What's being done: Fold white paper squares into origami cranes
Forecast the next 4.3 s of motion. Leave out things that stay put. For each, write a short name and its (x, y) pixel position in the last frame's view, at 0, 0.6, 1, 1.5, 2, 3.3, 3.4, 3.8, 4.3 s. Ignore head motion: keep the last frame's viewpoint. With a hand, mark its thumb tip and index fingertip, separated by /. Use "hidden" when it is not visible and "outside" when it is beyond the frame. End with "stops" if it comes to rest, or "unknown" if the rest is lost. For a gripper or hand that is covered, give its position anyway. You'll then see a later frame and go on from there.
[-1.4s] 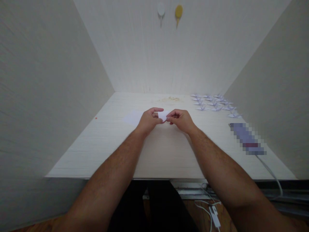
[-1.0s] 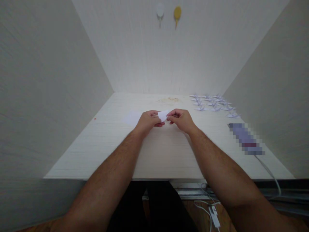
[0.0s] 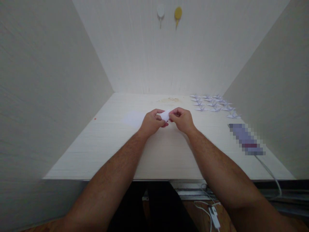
left hand: (167, 123)/(165, 114) (169, 122)/(166, 115) (168, 121)/(166, 117) (166, 117)/(163, 113) (166, 118)/(164, 117) (165, 117)/(162, 119) (164, 116)/(162, 118) stops
right hand: (169, 115)/(170, 115) (170, 115)/(172, 113) (169, 115)/(173, 114) (166, 117)/(168, 117) (165, 116)/(168, 119) (166, 116)/(167, 119) (166, 116)/(167, 119) (166, 117)/(167, 121) (164, 118)/(166, 122)

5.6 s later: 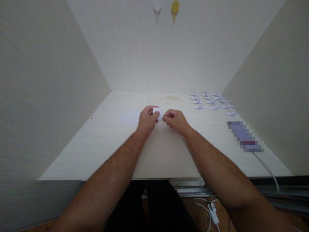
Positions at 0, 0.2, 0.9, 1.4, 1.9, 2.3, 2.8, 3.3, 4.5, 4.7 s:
partly folded white origami paper: (158, 113) (162, 117) (162, 116) (161, 117) (160, 117) (160, 118) (162, 118) (162, 118) (171, 133) (171, 133)
left hand: (160, 113)/(158, 109) (161, 118)/(160, 110) (163, 117)/(160, 113) (160, 114)/(158, 118) (160, 112)/(159, 116) (161, 112)/(158, 117) (161, 113)/(159, 117) (162, 115)/(161, 116) (173, 128)/(170, 129) (173, 129)/(170, 129)
right hand: (164, 118)/(165, 119) (166, 115)/(167, 116) (164, 115)/(166, 116) (165, 115)/(164, 113) (165, 116)/(162, 115) (163, 117)/(162, 116) (164, 116)/(165, 115) (164, 117)/(165, 115) (172, 132)/(173, 130) (173, 132)/(173, 129)

